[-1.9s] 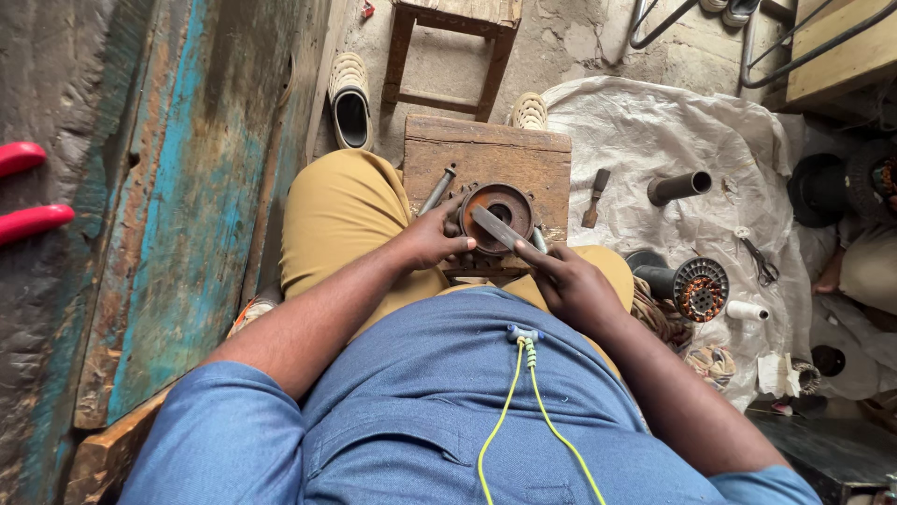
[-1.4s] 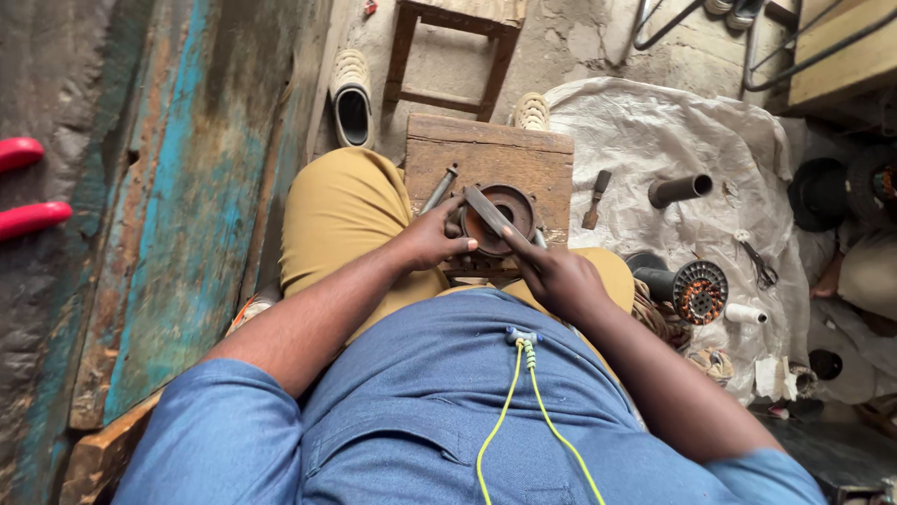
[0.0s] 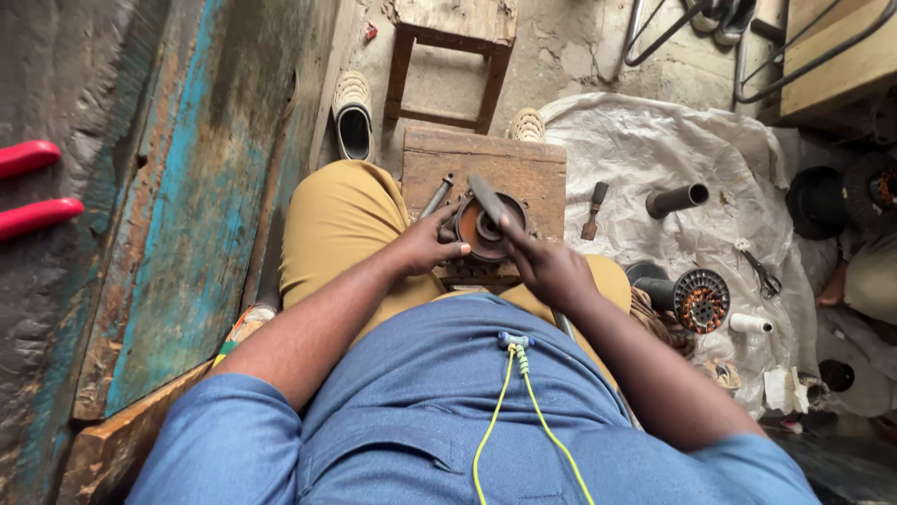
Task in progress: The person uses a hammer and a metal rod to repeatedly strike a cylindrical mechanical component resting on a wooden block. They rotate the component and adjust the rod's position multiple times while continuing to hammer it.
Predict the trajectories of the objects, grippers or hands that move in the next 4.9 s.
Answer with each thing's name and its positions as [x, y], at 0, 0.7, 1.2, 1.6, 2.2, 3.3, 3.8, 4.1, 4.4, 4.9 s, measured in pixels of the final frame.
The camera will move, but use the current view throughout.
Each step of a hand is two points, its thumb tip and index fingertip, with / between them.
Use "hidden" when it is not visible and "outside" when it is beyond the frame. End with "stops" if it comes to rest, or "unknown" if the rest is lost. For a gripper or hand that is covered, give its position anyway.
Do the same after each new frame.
flat metal file: [498, 213] [495, 202] [496, 196] [503, 208] [541, 251] [485, 229] [489, 228] [553, 240] [554, 238] [587, 254]
left hand: [468, 248]/[463, 200] [467, 251]/[461, 201] [468, 252]/[459, 203] [469, 253]/[465, 200] [465, 250]/[460, 200] [461, 246]/[447, 196] [461, 247]/[452, 196] [460, 247]/[452, 201] [482, 209]/[467, 174] [479, 196]/[464, 186]
right hand: [513, 255]/[501, 219] [512, 244]/[501, 213] [513, 239]/[505, 209] [515, 247]/[508, 216] [562, 295]/[555, 263] [508, 265]/[493, 236] [511, 267]/[497, 238] [572, 275]/[564, 248] [571, 273]/[569, 245] [592, 290]/[596, 262]

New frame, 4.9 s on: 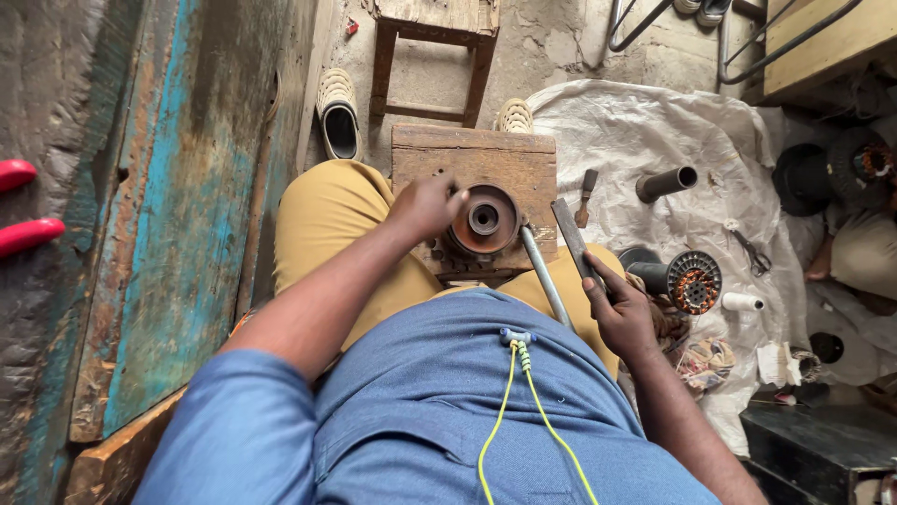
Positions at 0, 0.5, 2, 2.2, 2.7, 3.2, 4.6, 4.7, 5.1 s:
flat metal file: [577, 247] [516, 246] [522, 240] [479, 220] [538, 234] [487, 190] [511, 225] [492, 202] [511, 230]
left hand: [467, 195]/[452, 185] [458, 228]/[436, 194] [464, 243]/[446, 197] [464, 241]/[449, 200] [464, 233]/[435, 190] [462, 239]/[437, 191] [459, 245]/[439, 196] [459, 244]/[441, 195] [453, 236]/[448, 196]
right hand: [584, 283]/[587, 254] [534, 281]/[529, 253] [536, 279]/[530, 253] [501, 261]/[493, 233] [556, 269]/[553, 242] [509, 223]/[499, 197] [525, 255]/[522, 226] [510, 234]/[503, 207] [523, 259]/[514, 232]

